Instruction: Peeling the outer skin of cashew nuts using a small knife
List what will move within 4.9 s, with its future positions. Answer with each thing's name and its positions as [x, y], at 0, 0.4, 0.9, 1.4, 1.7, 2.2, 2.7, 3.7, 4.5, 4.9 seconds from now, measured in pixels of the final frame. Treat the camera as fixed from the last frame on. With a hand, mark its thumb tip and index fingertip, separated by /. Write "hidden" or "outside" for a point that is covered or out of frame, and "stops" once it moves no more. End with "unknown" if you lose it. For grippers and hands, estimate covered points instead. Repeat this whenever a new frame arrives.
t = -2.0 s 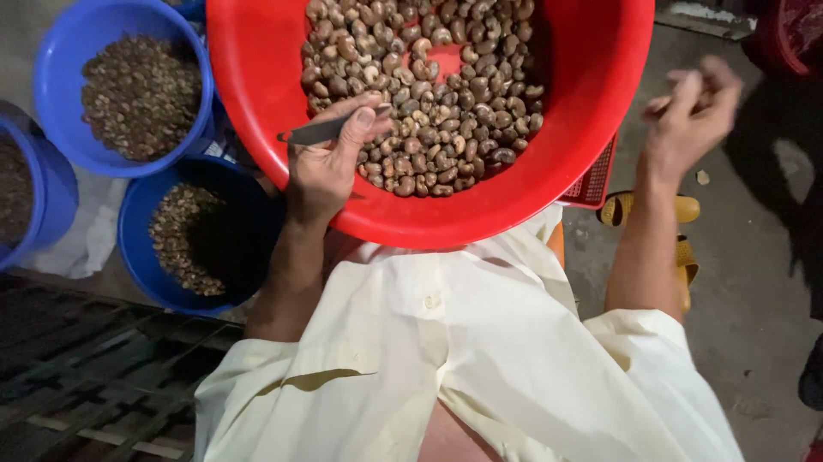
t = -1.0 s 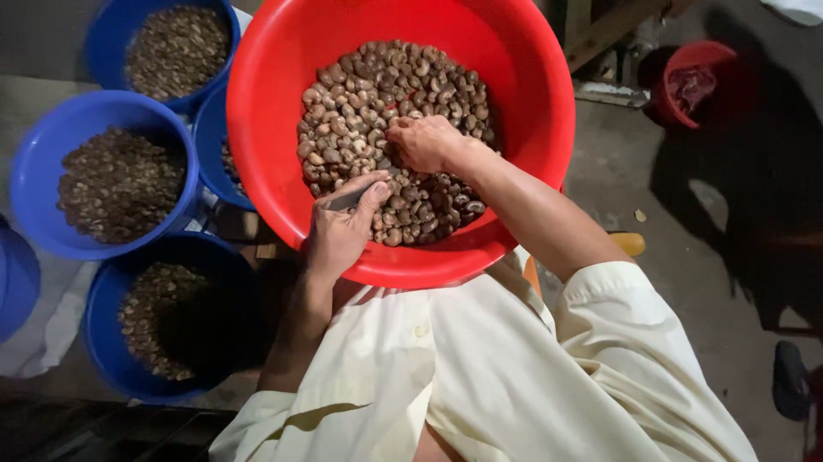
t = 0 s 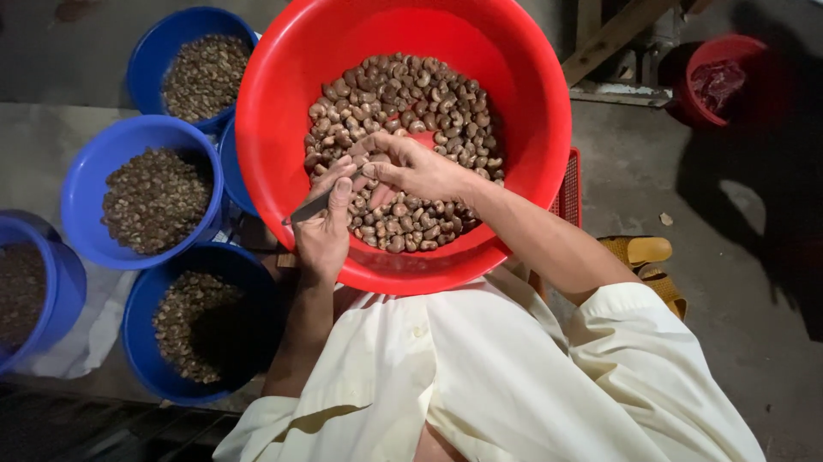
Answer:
right hand: [366, 168]/[355, 158] [360, 178]/[350, 162] [362, 182]/[348, 164] [362, 187]/[349, 174] [362, 187]/[352, 172] [363, 182]/[358, 172] [364, 188]/[366, 185] [361, 178]/[356, 161] [358, 189]/[367, 171] [359, 186]/[365, 169]

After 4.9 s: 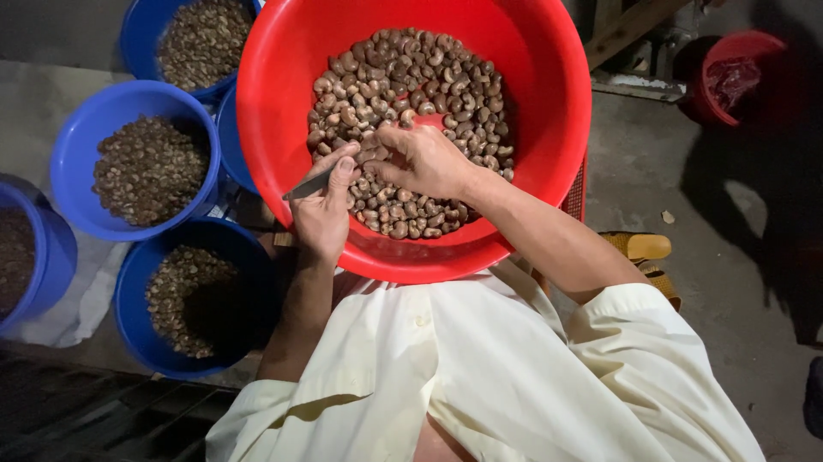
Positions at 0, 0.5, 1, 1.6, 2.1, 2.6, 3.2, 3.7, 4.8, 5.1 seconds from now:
small dark metal knife: [318, 184] [320, 184] [316, 183] [321, 182] [317, 182] [320, 182] [329, 182] [335, 184] [324, 185] [315, 183]
left hand: [346, 159]/[353, 151] [351, 160]/[356, 153] [343, 159]/[353, 151] [352, 159]/[358, 152] [346, 160]/[353, 151] [348, 162]/[356, 151] [357, 165]/[368, 159] [367, 169]/[373, 164] [355, 163]/[362, 157] [341, 161]/[352, 152]
right hand: [367, 168]/[373, 150] [373, 165]/[377, 152] [372, 166]/[375, 150] [373, 168]/[377, 152] [372, 168]/[371, 148] [371, 164]/[375, 152] [383, 168]/[387, 157] [382, 175]/[394, 159] [372, 176]/[393, 164] [375, 168]/[386, 158]

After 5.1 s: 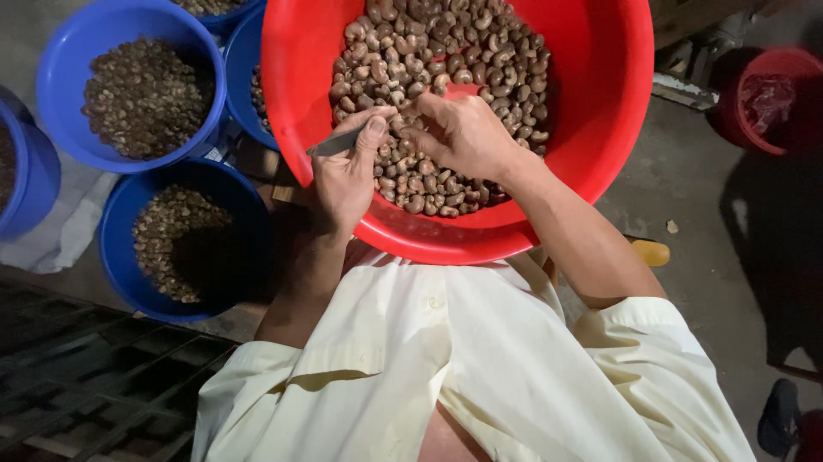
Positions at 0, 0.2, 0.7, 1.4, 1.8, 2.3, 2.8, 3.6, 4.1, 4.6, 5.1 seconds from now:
small dark metal knife: [343, 141] [346, 142] [338, 138] [350, 139] [357, 149] [351, 154] [354, 152] [342, 152] [366, 161] [375, 169] [373, 174]
brown cashew nut: hidden hidden hidden hidden hidden hidden hidden [419, 91] [435, 124] [435, 140] [433, 146]
left hand: [376, 121]/[389, 113] [382, 121]/[391, 113] [373, 117]/[388, 110] [383, 127]/[395, 117] [397, 134]/[407, 127] [390, 139]/[399, 130] [389, 143]/[400, 129] [377, 134]/[390, 119] [401, 146]/[418, 130] [415, 155]/[427, 136] [418, 160]/[427, 143]
right hand: [408, 134]/[421, 125] [407, 132]/[413, 123] [404, 129]/[408, 122] [646, 80]/[646, 63] [620, 179]/[617, 192] [614, 183]/[616, 201] [524, 51]/[506, 39] [423, 96]/[427, 92] [430, 144]/[434, 113] [426, 156]/[432, 116] [423, 162]/[432, 126]

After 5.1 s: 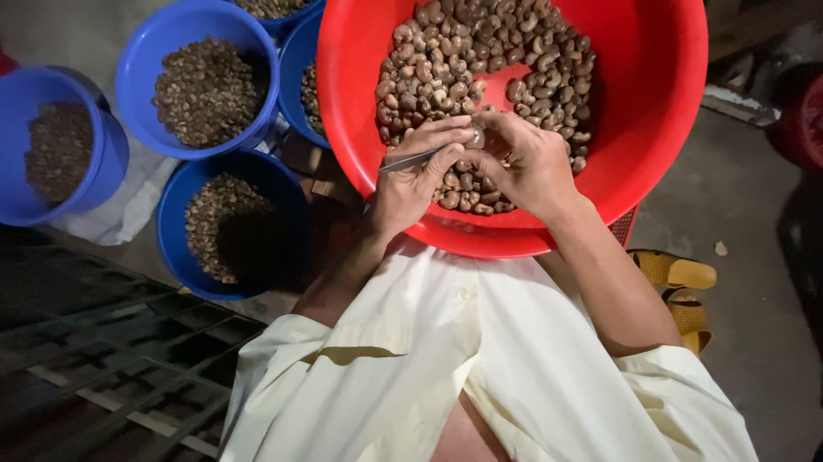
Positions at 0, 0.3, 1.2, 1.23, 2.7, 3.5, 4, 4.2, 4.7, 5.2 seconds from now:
brown cashew nut: [475, 137] [473, 141] [480, 137] [481, 136] [482, 135] [482, 138] [484, 137] [573, 113] hidden hidden
right hand: [463, 153]/[474, 118] [460, 157]/[473, 118] [482, 147]/[471, 125] [484, 146]/[470, 124] [476, 152]/[476, 101] [477, 157]/[478, 116] [482, 158]/[485, 113] [578, 120]/[604, 79] [644, 185]/[642, 193] [768, 52]/[778, 26]

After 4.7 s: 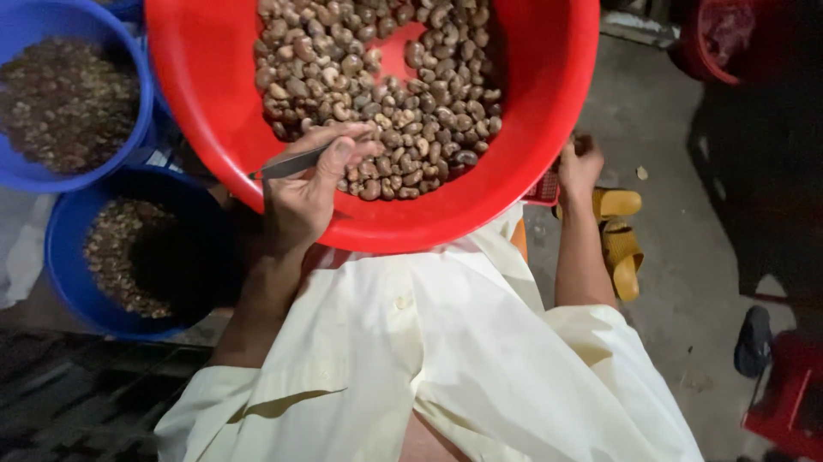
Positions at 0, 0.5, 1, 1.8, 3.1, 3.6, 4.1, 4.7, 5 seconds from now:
small dark metal knife: [298, 162] [303, 160] [294, 162] [269, 158] [268, 151] [282, 155] [290, 156] [294, 160] [296, 160]
brown cashew nut: hidden hidden hidden [366, 61] [344, 122] [351, 122] stops
left hand: [343, 143]/[360, 131] [348, 143]/[364, 129] [344, 141]/[364, 132] [303, 127]/[330, 114] [307, 124]/[328, 109] [327, 134]/[339, 122] [333, 130]/[342, 118] [340, 138]/[346, 122] [338, 137]/[345, 122]
right hand: [563, 134]/[562, 142] outside [411, 67]/[413, 49] [374, 99]/[371, 66] [338, 151]/[335, 110] [345, 146]/[335, 98] [356, 145]/[347, 97] stops

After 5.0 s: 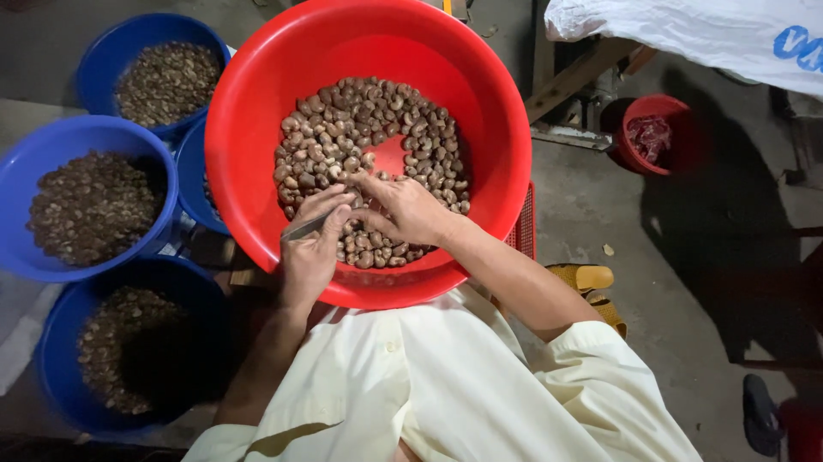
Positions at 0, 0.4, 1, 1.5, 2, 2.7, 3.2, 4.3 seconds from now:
small dark metal knife: [311, 226] [292, 224] [299, 228] [295, 232] [303, 231] [305, 225] stops
left hand: [344, 208]/[349, 197] [324, 204]/[333, 193] [333, 206]/[340, 194] [331, 209]/[338, 197] [340, 209]/[349, 195] [338, 206]/[345, 197] [338, 211]/[346, 201] [345, 207]/[355, 204]
right hand: [353, 215]/[347, 181] [352, 216]/[343, 181] [354, 207]/[336, 192] [357, 204]/[337, 188] [363, 199]/[337, 178] [465, 134]/[457, 124] [521, 200]/[522, 198] [412, 176]/[413, 174]

